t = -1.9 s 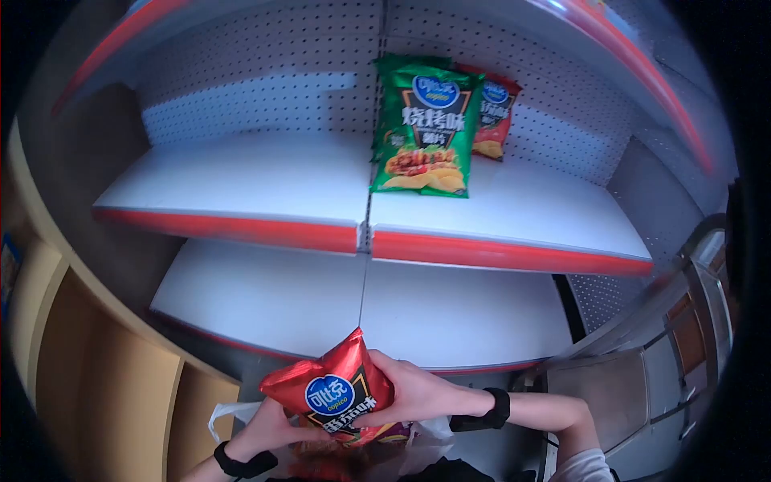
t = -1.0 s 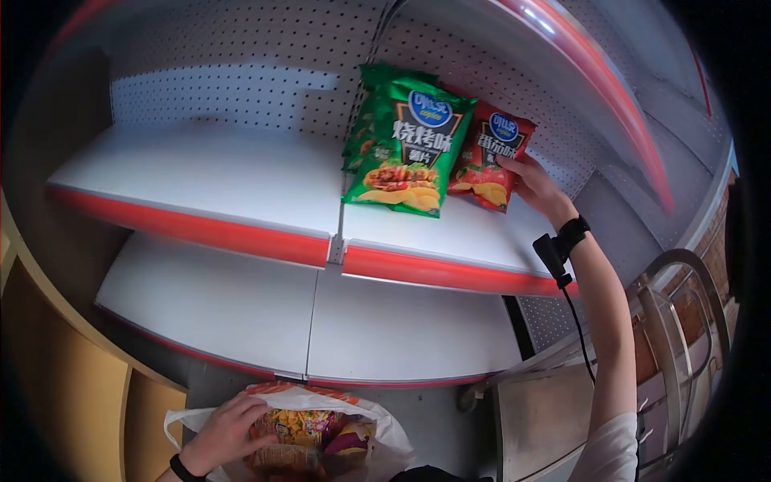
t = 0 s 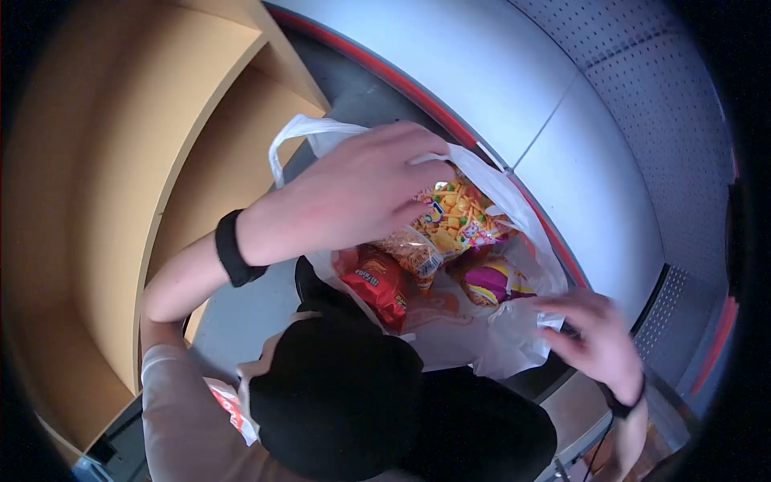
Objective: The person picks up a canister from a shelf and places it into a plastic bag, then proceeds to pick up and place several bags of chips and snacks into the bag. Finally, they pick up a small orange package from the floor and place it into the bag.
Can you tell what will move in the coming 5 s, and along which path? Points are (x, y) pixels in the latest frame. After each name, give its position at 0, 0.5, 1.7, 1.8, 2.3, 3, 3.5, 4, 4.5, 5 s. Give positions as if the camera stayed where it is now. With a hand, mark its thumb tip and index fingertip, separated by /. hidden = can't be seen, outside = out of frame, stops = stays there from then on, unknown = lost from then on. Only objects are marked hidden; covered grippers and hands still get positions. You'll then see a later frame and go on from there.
red tomato chip bag: (373, 283) (369, 291) (608, 315) (678, 307) (677, 333) (709, 246) hidden hidden hidden hidden
purple and yellow snack bag: (492, 282) (492, 282) (492, 282) (492, 282) (492, 282) (492, 282) (492, 282) (492, 282) (492, 282) (484, 268)
white plastic bag with orange print: (434, 255) (459, 251) (470, 279) (493, 292) (550, 376) (550, 376) (543, 288) (523, 282) (497, 279) (477, 263)
left hand: (419, 211)/(445, 178) (338, 193)/(354, 168) (397, 185)/(408, 146) (440, 188)/(459, 138) (543, 367)/(629, 224) (595, 353)/(679, 190) (504, 268)/(545, 194) (453, 271)/(498, 200) (429, 226)/(461, 178) (384, 209)/(407, 174)
right hand: (553, 337)/(556, 311) (370, 292)/(346, 290) (622, 324)/(625, 316) (698, 303)/(693, 310) unknown

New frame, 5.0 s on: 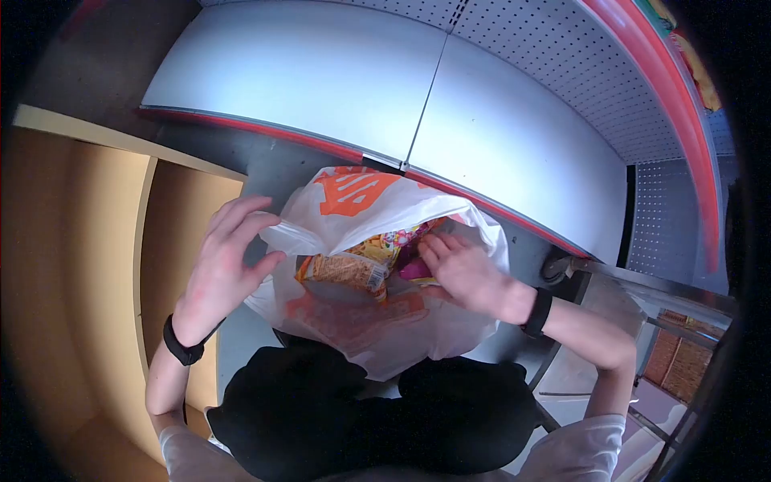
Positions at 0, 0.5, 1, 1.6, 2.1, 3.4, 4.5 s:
purple and yellow snack bag: (418, 264) (433, 264) (399, 253) (304, 229) (211, 224) hidden hidden
white plastic bag with orange print: (379, 268) (392, 267) (399, 267) (399, 259) (574, 227) stops
left hand: (276, 256)/(277, 223) (285, 250)/(284, 219) (371, 315)/(376, 214) (287, 270)/(250, 201) (242, 278)/(205, 228) unknown
right hand: (434, 283)/(430, 250) (468, 281)/(461, 268) (480, 278)/(469, 256) (411, 211)/(409, 211) (363, 247)/(358, 222) unknown

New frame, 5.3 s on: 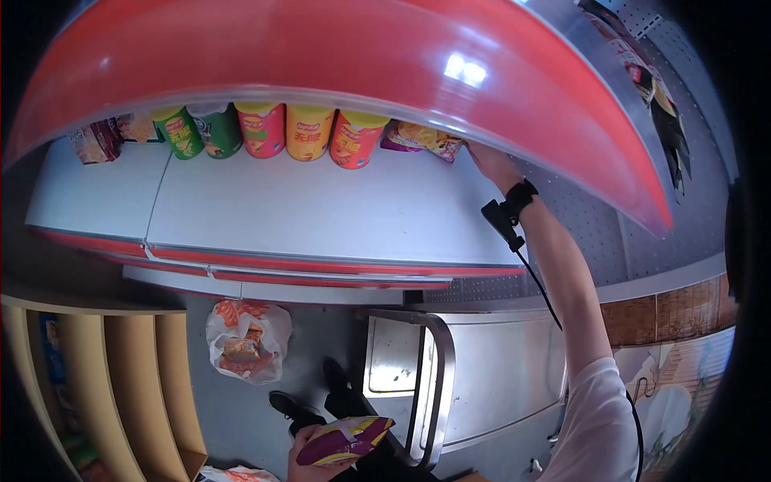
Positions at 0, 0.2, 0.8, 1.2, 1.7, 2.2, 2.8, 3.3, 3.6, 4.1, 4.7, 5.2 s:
purple and yellow snack bag: (345, 441) (342, 440) (323, 446) (329, 422) (392, 364) (448, 138) (445, 129) (443, 141) (443, 141) hidden hidden hidden
left hand: (320, 439)/(331, 432) (314, 438)/(326, 428) (320, 455)/(310, 433) (351, 451)/(316, 413) (354, 446)/(316, 399) (329, 461)/(305, 432) (328, 461)/(303, 435) (268, 453)/(262, 445) (229, 430)/(227, 425) (208, 428)/(208, 425) stops
right hand: (457, 141)/(461, 122) (451, 138)/(454, 117) (471, 143)/(474, 135) (406, 433)/(386, 374) (409, 405)/(399, 343) (465, 148)/(469, 124) (453, 160)/(463, 139) (390, 370)/(386, 365) (271, 393)/(275, 387) (250, 355)/(257, 350) (250, 348)/(253, 351) (243, 344)/(247, 344)

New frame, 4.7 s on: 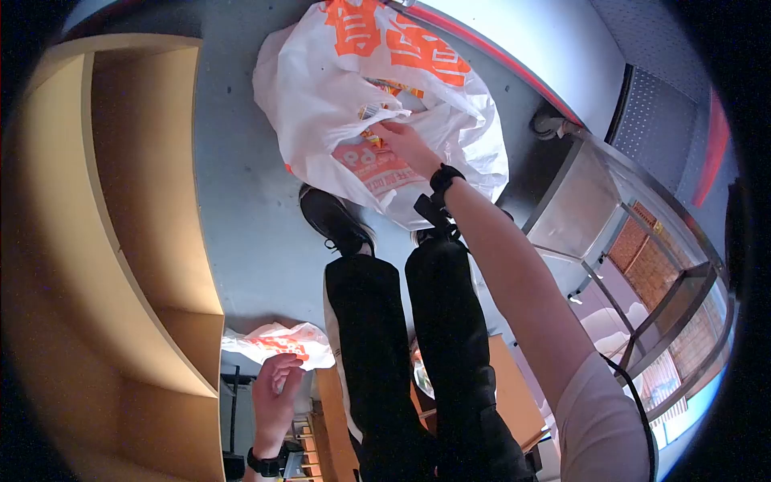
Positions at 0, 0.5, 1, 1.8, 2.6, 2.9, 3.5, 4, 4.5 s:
orange snack stick bag: (375, 136) (378, 131) (382, 126) (452, 170) (522, 295) (447, 381) (327, 372) (313, 351) (314, 349)
orange snack stick bag: (400, 89) (400, 89) hidden hidden hidden hidden hidden hidden (418, 90)
left hand: (298, 371)/(294, 359) (294, 369)/(290, 356) (293, 368)/(289, 355) (332, 371)/(327, 357) (447, 379)/(412, 334) (418, 371)/(383, 318) (310, 378)/(276, 335) (299, 373)/(270, 345) (304, 372)/(270, 343)
right hand: (373, 125)/(369, 131) (364, 113)/(367, 114) (367, 100)/(367, 101) (432, 146)/(424, 143) (559, 282)/(524, 253) (488, 369)/(459, 319) (439, 163)/(439, 141) (428, 84)/(426, 81) (420, 76)/(415, 71)

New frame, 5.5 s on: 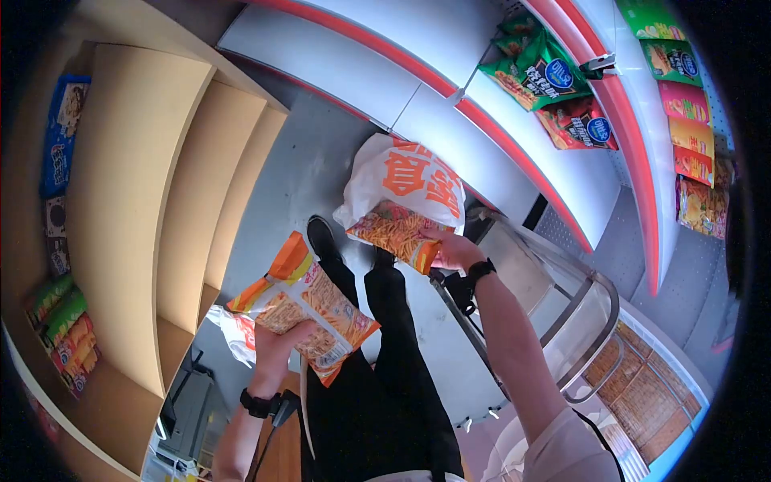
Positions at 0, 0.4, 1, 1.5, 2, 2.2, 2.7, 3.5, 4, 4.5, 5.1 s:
orange snack stick bag: (305, 308) (302, 319) outside outside (378, 443) (396, 449) (410, 451) outside hidden hidden hidden
orange snack stick bag: (399, 234) (399, 223) outside (675, 426) (694, 294) (692, 259) (687, 223) (692, 212) (705, 227) stops
left hand: (312, 326)/(293, 295) (312, 335)/(295, 301) outside outside/(331, 466) outside/(329, 442) outside/(354, 453) outside/(364, 459) outside/(483, 471) (598, 439)/(641, 395) (579, 469)/(622, 441) (607, 459)/(644, 399)
right hand: (425, 231)/(421, 231) (424, 226)/(419, 210) outside/(620, 426) (671, 424)/(691, 394) (693, 293)/(703, 278) (698, 260)/(702, 251) (725, 274)/(720, 260) (703, 225)/(700, 213) (621, 341)/(627, 316) (597, 432)/(631, 368) (643, 398)/(652, 347)

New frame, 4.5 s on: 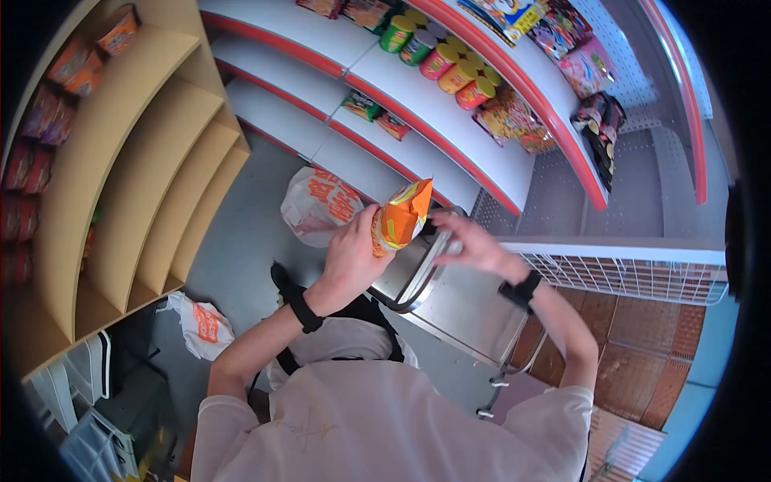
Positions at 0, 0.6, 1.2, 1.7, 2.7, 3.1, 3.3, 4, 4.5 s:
orange snack stick bag: (401, 218) (475, 215) (472, 202) (517, 190) (526, 154) (532, 154) stops
left hand: (394, 247)/(379, 207) (415, 243)/(404, 202) (436, 244)/(424, 213) (426, 240)/(420, 208) (343, 260)/(330, 242) (317, 271)/(311, 260) (295, 280)/(290, 274) (236, 318)/(235, 314) (229, 337)/(229, 333)
right hand: (438, 260)/(435, 216) (464, 233)/(459, 208) (457, 240)/(462, 200) (501, 212)/(505, 196) (532, 157)/(535, 154) (534, 165)/(539, 162) (533, 176)/(535, 177) (368, 260)/(371, 253) (372, 243)/(380, 238)

